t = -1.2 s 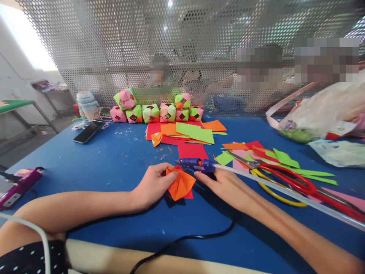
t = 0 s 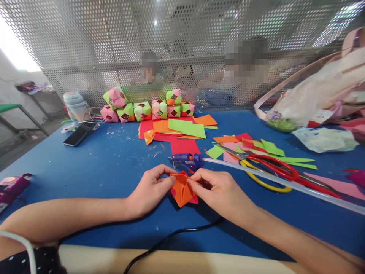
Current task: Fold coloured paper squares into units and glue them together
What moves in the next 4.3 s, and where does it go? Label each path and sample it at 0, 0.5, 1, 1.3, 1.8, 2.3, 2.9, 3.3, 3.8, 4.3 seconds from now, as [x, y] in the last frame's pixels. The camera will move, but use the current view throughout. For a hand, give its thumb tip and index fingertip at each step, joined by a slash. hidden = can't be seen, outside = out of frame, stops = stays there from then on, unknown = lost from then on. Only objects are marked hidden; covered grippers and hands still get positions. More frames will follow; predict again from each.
orange and red folded paper piece: [183, 189] [183, 190] [186, 196] [187, 194] [186, 198] [188, 201] [181, 189] [182, 192] [182, 193] [180, 185]
left hand: [176, 176]/[179, 178] [175, 174]/[179, 181] [180, 180]/[180, 185] [179, 179]/[179, 185] [180, 183]/[182, 188] [183, 187]/[183, 189] [174, 180]/[170, 182] [180, 181]/[176, 184] [179, 178]/[187, 181] [173, 170]/[180, 173]
right hand: [190, 181]/[191, 191] [189, 181]/[191, 191] [186, 183]/[187, 189] [186, 182]/[185, 182] [189, 185]/[188, 189] [189, 185]/[190, 186] [187, 184]/[187, 186] [186, 186]/[185, 184] [188, 182]/[190, 192] [185, 181]/[187, 187]

